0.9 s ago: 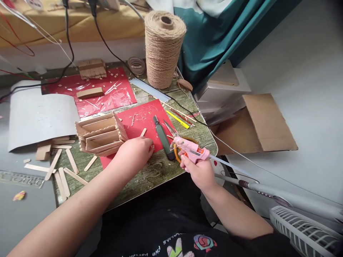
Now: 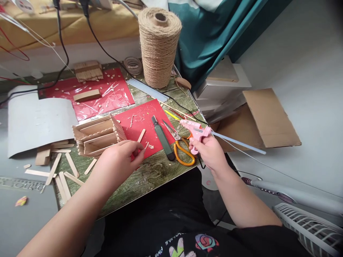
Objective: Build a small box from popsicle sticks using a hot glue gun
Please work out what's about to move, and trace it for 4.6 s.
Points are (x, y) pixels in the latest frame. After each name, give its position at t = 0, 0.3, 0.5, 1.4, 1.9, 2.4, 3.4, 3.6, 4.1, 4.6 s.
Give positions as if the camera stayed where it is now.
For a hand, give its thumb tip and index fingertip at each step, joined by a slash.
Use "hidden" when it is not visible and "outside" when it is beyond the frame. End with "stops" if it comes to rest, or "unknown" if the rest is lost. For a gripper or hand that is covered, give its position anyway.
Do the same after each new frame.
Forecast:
pink hot glue gun: (198, 132) (192, 131) (193, 131) (193, 130) (208, 123) (203, 128) (197, 134) stops
small cut piece of popsicle stick: hidden hidden (134, 156) (121, 162) (95, 169) (58, 184) (83, 175) (86, 174) (86, 178) (88, 177)
left hand: (142, 152)/(141, 153) (135, 155)/(135, 155) (129, 160)/(130, 161) (114, 166)/(116, 167) (91, 174)/(91, 171) (64, 181)/(57, 178) unknown
right hand: (189, 139)/(189, 138) (187, 136)/(191, 131) (186, 137)/(192, 132) (188, 136)/(194, 130) (202, 130)/(207, 125) (198, 134)/(199, 129) (185, 142)/(188, 133) (141, 161)/(138, 161) (129, 161)/(131, 162) (131, 159)/(130, 162)

